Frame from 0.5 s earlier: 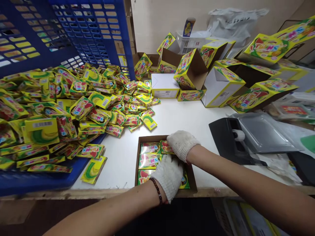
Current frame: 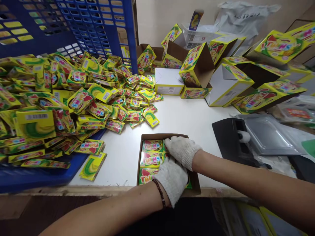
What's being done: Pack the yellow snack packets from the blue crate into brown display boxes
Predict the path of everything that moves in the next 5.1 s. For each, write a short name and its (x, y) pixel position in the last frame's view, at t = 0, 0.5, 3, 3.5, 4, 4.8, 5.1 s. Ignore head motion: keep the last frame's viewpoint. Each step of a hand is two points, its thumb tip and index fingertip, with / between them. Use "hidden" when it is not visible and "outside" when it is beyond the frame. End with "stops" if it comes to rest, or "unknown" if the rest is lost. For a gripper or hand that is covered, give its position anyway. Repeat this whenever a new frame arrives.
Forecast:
yellow snack packet: (93, 166) (93, 166) (93, 166) (93, 166) (107, 168) (149, 146) (147, 145)
yellow snack packet: (90, 147) (90, 147) (90, 147) (90, 147) (90, 147) (90, 147) (101, 148)
right hand: (173, 151)/(169, 145) (179, 152)/(174, 152) unknown

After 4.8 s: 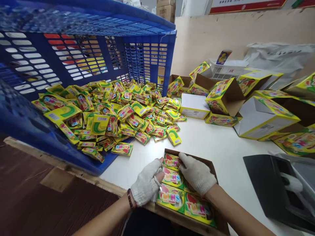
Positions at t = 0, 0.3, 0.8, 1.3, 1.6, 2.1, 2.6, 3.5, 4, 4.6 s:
brown display box: (186, 191) (188, 186) (188, 186) (188, 186) (188, 186) (187, 184) (193, 185) (183, 183) (187, 186) (187, 186)
yellow snack packet: (122, 149) (129, 151) (182, 165) (194, 166) (196, 167) (194, 165) (199, 165) (199, 178) (195, 168) (195, 168)
yellow snack packet: (174, 136) (174, 136) (174, 136) (174, 136) (174, 136) (174, 136) (174, 136) (174, 136) (174, 136) (188, 152)
left hand: (164, 173)/(166, 160) (126, 158)/(131, 145) (177, 167)/(179, 153) (180, 175)/(178, 174) (173, 177)/(175, 173) (178, 165)/(178, 163) (201, 163)/(200, 158) (201, 184)/(205, 172) (183, 141)/(183, 144) (167, 135)/(162, 123)
right hand: (180, 162)/(179, 161) (183, 165)/(173, 159) (186, 158)/(181, 153) (200, 160)/(200, 163) (205, 165)/(202, 159) (209, 167)/(205, 164) (210, 163)/(208, 149) (207, 160)/(201, 158) (193, 141)/(189, 141) (194, 148)/(191, 149)

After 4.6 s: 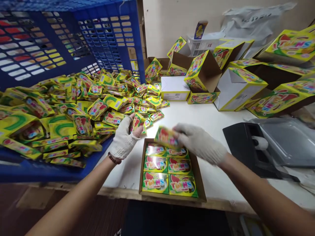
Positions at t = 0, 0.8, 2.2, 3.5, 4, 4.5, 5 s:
yellow snack packet: (167, 138) (158, 159) hidden hidden hidden hidden hidden
yellow snack packet: (137, 123) (143, 131) stops
yellow snack packet: hidden (114, 168) (158, 153) (153, 165) stops
yellow snack packet: hidden hidden (131, 141) (133, 146) (138, 145) (157, 148) (151, 149)
yellow snack packet: hidden hidden hidden hidden hidden (134, 146) (124, 139)
left hand: (142, 126)/(137, 114) (154, 164)/(150, 136) (147, 155)/(146, 146) (133, 148)/(134, 140) (139, 151)/(138, 130) (132, 142)/(125, 140) (125, 139)/(122, 136)
right hand: (171, 133)/(170, 135) (164, 150)/(159, 147) (161, 152)/(155, 151) (158, 141)/(156, 138) (143, 152)/(145, 143) (164, 143)/(163, 143) (160, 150)/(153, 151)

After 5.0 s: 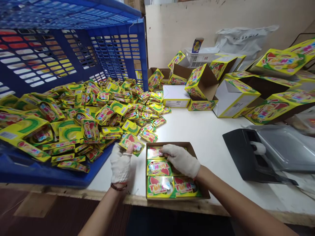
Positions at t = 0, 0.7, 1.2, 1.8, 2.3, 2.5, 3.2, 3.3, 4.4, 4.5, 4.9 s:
yellow snack packet: (148, 135) (148, 135) (148, 135) (148, 135) (152, 135) (150, 125) (165, 166) (164, 168) hidden hidden hidden
yellow snack packet: (131, 143) (185, 190) (188, 190) (188, 190) (188, 190) (188, 190) (188, 190) (188, 190) (188, 190) (188, 190) hidden
yellow snack packet: hidden (131, 139) (133, 140) (167, 153) (182, 168) (184, 170) (184, 170) (184, 170) hidden hidden hidden
yellow snack packet: hidden hidden hidden hidden hidden hidden (151, 129) (151, 129) (165, 187) (163, 189) (157, 187)
yellow snack packet: hidden hidden hidden hidden hidden hidden (134, 127) (134, 127) (134, 127) (134, 127) (142, 140)
left hand: (132, 143)/(129, 140) (176, 203)/(169, 204) (131, 143)/(137, 137) (165, 146)/(159, 141) (146, 137)/(152, 131) (155, 131)/(147, 123) (169, 166)/(166, 167) (160, 152)/(159, 154) (159, 191)/(164, 182) (157, 191)/(159, 191) (139, 141)/(146, 135)
right hand: (165, 154)/(158, 155) (189, 193)/(183, 186) (188, 187)/(181, 175) (177, 152)/(172, 147) (189, 172)/(181, 164) (175, 153)/(172, 149) unknown

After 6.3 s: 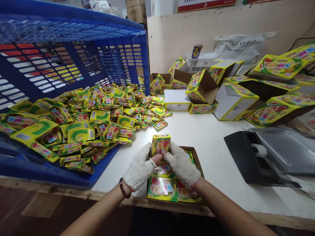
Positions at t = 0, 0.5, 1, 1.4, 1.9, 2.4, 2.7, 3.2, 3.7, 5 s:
yellow snack packet: (161, 145) (157, 152) (162, 153) (162, 153) (162, 153) (162, 153) (162, 153) (162, 153) hidden hidden
yellow snack packet: hidden (133, 137) (135, 135) (173, 153) (186, 189) (192, 191) (192, 191) (192, 191) (192, 191) hidden
yellow snack packet: hidden hidden hidden (146, 139) (147, 140) (149, 137) (184, 155) (184, 170) (187, 170) hidden
yellow snack packet: hidden hidden hidden (127, 146) (127, 146) (127, 146) (127, 146) (132, 146) (186, 151) hidden
left hand: (158, 151)/(157, 146) (128, 135)/(133, 130) (135, 137)/(133, 136) (160, 155)/(159, 150) (142, 143)/(150, 137) (156, 135)/(147, 128) (149, 145)/(150, 140) (133, 147)/(132, 142) (170, 147)/(171, 140) (187, 162)/(187, 156)
right hand: (162, 149)/(159, 143) (160, 149)/(162, 151) (165, 156)/(160, 154) (173, 151)/(169, 147) (181, 178)/(178, 178) (175, 166)/(174, 154) (186, 151)/(179, 147) (183, 164)/(184, 166) (189, 143)/(183, 142) (193, 151)/(195, 135)

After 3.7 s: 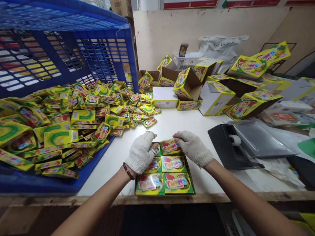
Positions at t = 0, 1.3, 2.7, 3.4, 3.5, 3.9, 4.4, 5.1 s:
yellow snack packet: hidden hidden (103, 140) (149, 160) (151, 160) (145, 165) (151, 166) hidden
yellow snack packet: hidden hidden hidden hidden hidden (105, 115) (153, 149) (143, 151)
left hand: (157, 144)/(158, 137) (173, 156)/(174, 151) (104, 140)/(103, 138) (126, 141)/(126, 130) (111, 138)/(112, 128) (111, 126)/(115, 118) (149, 156)/(153, 148) (131, 138)/(135, 133)
right hand: (175, 138)/(169, 138) (178, 146)/(180, 130) (149, 179)/(149, 180) (158, 150)/(154, 141) (159, 151)/(158, 145) (152, 158)/(152, 160) (154, 140)/(151, 138) (139, 161)/(140, 144)

